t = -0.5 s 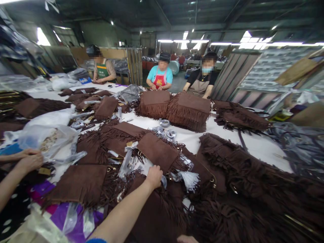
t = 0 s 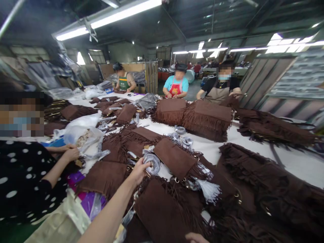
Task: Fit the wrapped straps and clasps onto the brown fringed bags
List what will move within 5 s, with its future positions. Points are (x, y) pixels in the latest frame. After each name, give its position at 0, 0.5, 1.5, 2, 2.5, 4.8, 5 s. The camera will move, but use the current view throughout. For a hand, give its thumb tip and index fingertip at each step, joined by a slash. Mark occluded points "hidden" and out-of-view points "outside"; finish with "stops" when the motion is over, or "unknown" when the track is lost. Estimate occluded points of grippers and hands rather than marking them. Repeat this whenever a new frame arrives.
brown fringed bag: (159, 213) (159, 213) (159, 213) (159, 213) (159, 213) (174, 221) (179, 221)
coiled plastic-wrapped strap: (151, 163) (152, 222) (145, 221) (146, 218) (155, 230) outside outside
left hand: (152, 164)/(151, 161) (141, 225)/(144, 214) outside (143, 232)/(141, 228) outside/(151, 238) (158, 212)/(157, 214) (164, 216)/(161, 217)

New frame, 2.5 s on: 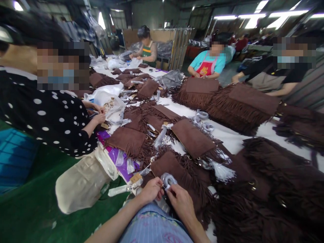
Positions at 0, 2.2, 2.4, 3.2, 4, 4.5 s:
brown fringed bag: (173, 173) (184, 181) (189, 182) (195, 183) (184, 179) (187, 183)
coiled plastic-wrapped strap: (169, 182) (160, 195) stops
left hand: (160, 189)/(163, 187) (172, 172)/(171, 173) (177, 175)/(175, 176) (180, 174)/(180, 176) (154, 163)/(160, 165) (177, 204)/(177, 190)

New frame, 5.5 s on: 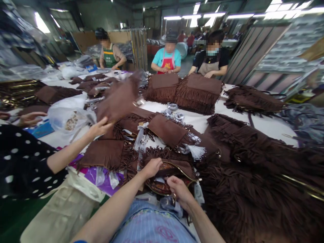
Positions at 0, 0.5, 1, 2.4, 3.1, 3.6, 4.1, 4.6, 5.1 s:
brown fringed bag: (170, 173) (159, 171) (158, 170) (153, 169) (152, 166) stops
coiled plastic-wrapped strap: (171, 205) (171, 205) (171, 205) hidden (163, 198) (161, 196) (160, 197) stops
left hand: (162, 162)/(162, 167) (154, 171)/(155, 170) (153, 174)/(156, 164) (155, 177)/(158, 181) (160, 185)/(160, 191) (157, 182)/(158, 188) (151, 178)/(153, 184) (157, 186)/(156, 178) (157, 183)/(156, 178)

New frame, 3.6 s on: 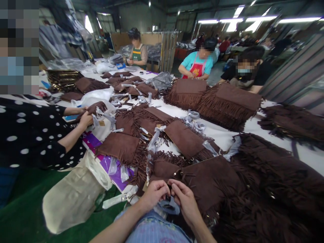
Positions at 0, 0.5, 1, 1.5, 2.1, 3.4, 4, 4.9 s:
brown fringed bag: (165, 171) (165, 171) (165, 171) (165, 171) (165, 171) (169, 180) (172, 180) (172, 174)
coiled plastic-wrapped strap: (170, 205) (168, 205) (170, 208) (169, 207) (169, 208) (170, 209) (171, 210) (178, 182)
left hand: (170, 190)/(169, 196) (164, 183)/(164, 189) (169, 193)/(169, 185) (169, 191)/(169, 184) (169, 191)/(169, 185) (150, 193)/(161, 181) (164, 181)/(163, 183) (164, 180)/(165, 184)
right hand: (174, 184)/(170, 183) (172, 183)/(171, 189) (171, 185)/(169, 189) (171, 187)/(168, 190) (170, 186)/(168, 190) (205, 194)/(204, 184) (178, 219)/(179, 210) (183, 180)/(180, 177)

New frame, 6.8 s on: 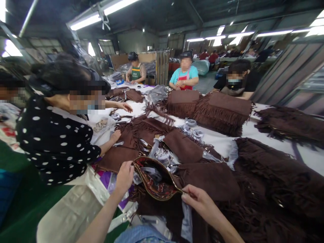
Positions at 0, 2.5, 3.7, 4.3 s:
brown fringed bag: (183, 146) (183, 146) (183, 146) (173, 134)
brown fringed bag: (157, 180) (160, 189) stops
brown fringed bag: (209, 182) (207, 184) (214, 196) (210, 196)
left hand: (134, 167)/(135, 166) (181, 176)/(182, 172) unknown

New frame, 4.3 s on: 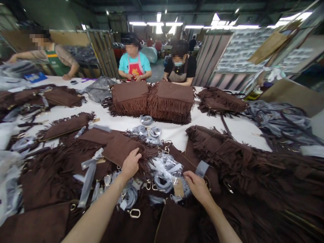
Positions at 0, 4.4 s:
brown fringed bag: (124, 150) (114, 185)
brown fringed bag: (178, 225) outside
left hand: (136, 161)/(143, 159) outside

